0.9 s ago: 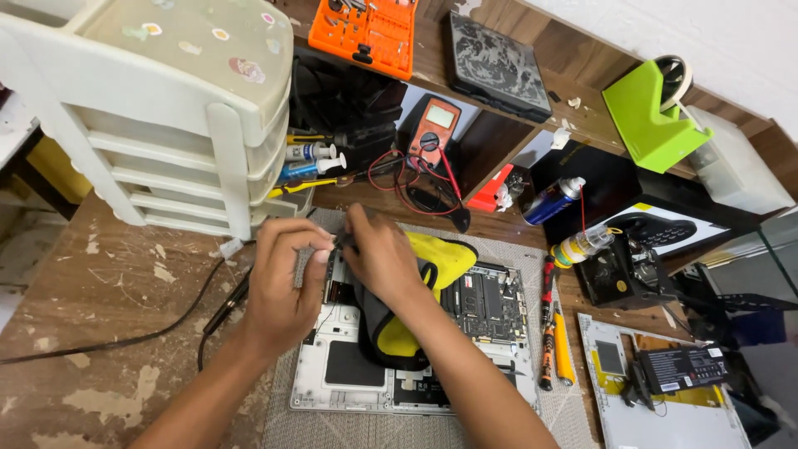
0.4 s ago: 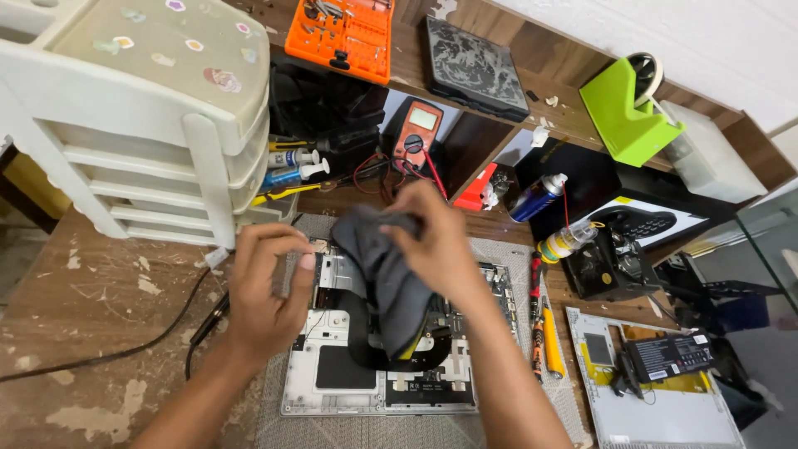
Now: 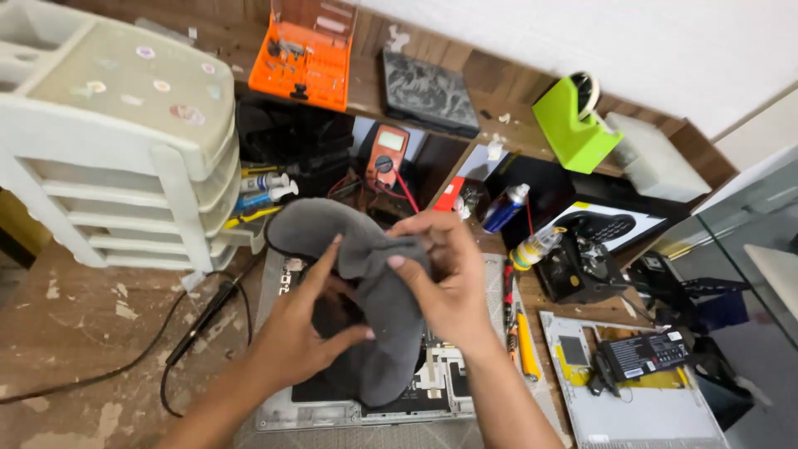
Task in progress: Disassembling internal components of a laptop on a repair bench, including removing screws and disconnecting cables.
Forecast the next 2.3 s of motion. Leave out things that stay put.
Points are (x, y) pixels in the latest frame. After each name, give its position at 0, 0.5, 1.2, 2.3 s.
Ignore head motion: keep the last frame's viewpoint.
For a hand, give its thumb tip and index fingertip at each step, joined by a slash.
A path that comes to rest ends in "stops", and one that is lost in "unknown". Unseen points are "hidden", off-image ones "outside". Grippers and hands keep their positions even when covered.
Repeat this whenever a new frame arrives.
grey and yellow microfiber cloth: (372, 293) (407, 228) (452, 108) (452, 108)
left hand: (370, 334)/(337, 239) (385, 257)/(401, 228) (302, 282)/(302, 240) (306, 291)/(298, 274)
right hand: (392, 256)/(409, 228) (432, 274)/(416, 256) (420, 190)/(418, 167) (464, 269)/(459, 278)

